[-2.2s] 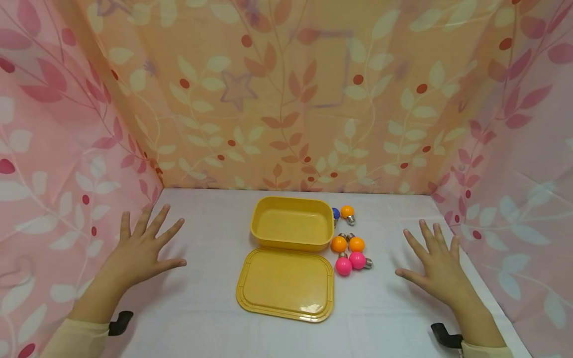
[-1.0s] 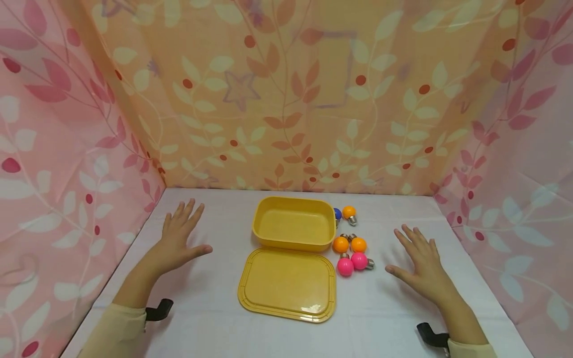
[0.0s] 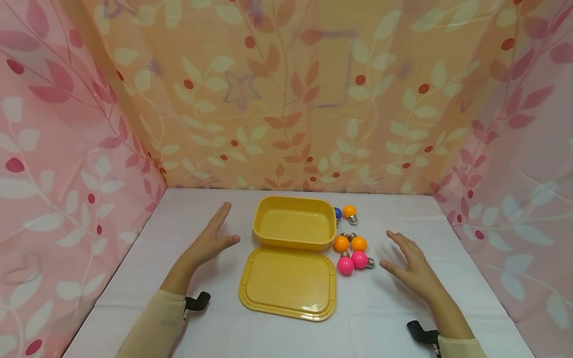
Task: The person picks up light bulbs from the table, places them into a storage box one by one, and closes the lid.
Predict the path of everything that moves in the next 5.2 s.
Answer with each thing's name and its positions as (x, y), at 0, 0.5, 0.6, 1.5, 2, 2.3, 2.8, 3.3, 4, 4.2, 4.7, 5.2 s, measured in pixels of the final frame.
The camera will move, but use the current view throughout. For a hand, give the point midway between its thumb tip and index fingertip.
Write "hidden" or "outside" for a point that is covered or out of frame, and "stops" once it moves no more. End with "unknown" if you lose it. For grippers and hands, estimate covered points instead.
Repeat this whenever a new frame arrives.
pink light bulb: (361, 261) (361, 261) (361, 261) (361, 261) (361, 261) (361, 261) (361, 261) (362, 261) (368, 250) (369, 243) (351, 220) (334, 213)
left hand: (233, 222) (246, 223) (247, 224) (256, 224) stops
right hand: (384, 248) (381, 251) (380, 252) (376, 261) (372, 264) (367, 265) (368, 264) (370, 263) (377, 254) (378, 247) (361, 222) (343, 214)

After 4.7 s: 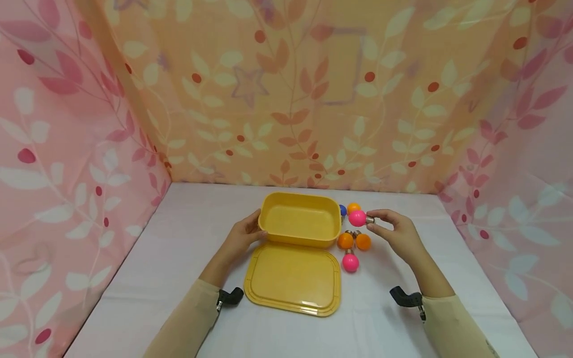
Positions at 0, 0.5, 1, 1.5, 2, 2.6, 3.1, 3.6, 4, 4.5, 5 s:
pink light bulb: (358, 218) (341, 211) (321, 207) (303, 205) (286, 213) (270, 221) (257, 223) (275, 215) stops
right hand: (367, 220) (349, 212) (328, 205) (309, 202) (296, 207) (281, 215) (272, 219) (279, 213) (286, 210) (299, 225) (308, 238)

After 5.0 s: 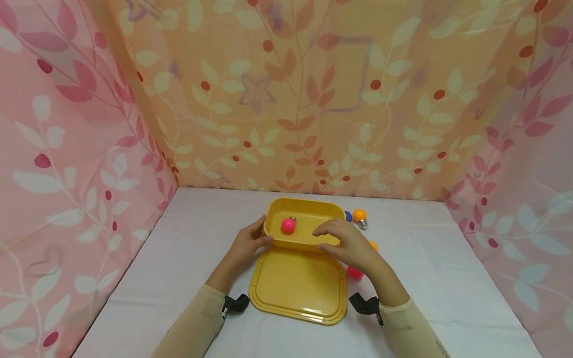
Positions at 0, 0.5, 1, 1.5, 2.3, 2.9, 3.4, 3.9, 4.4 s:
orange light bulb: (373, 246) (373, 246) (373, 246) (373, 246) (370, 248) (372, 247) (374, 237) (364, 225) (349, 217)
right hand: (314, 243) (336, 236) (358, 231) (368, 240) (368, 248) (372, 246) (375, 237) (366, 227) (349, 218)

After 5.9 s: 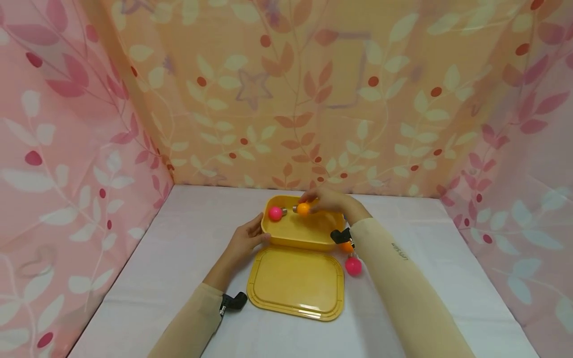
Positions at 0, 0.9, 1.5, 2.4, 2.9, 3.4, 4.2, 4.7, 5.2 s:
orange light bulb: (303, 209) (300, 220) (303, 213) stops
right hand: (302, 208) (293, 212) (301, 210) (320, 221) (331, 235) (341, 235) (350, 241) (349, 244) (347, 245)

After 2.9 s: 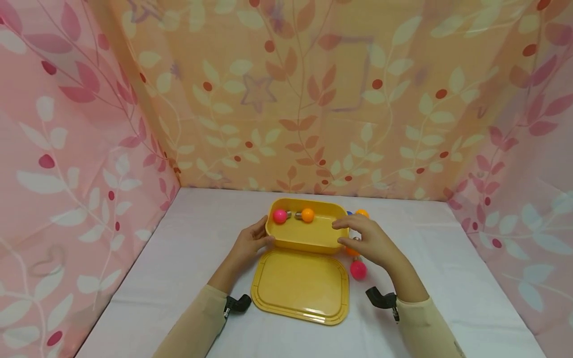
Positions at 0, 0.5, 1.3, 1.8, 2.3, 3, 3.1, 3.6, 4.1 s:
orange light bulb: (352, 251) (352, 251) (352, 251) (354, 247) (355, 247) (360, 242) (363, 240) (366, 233) (363, 228)
right hand: (335, 237) (345, 237) (355, 244) (354, 247) (351, 248) (358, 241) (360, 239) (365, 232) (362, 227)

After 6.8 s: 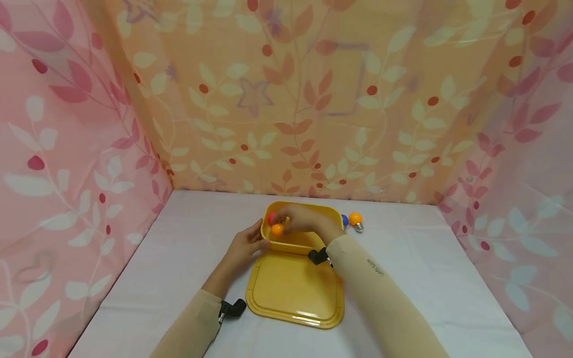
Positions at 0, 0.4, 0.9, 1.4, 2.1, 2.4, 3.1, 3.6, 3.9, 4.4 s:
right hand: (274, 229) (272, 230) (279, 223) (290, 223) (312, 239) (323, 244) (350, 226) (355, 237) (352, 251) (352, 263)

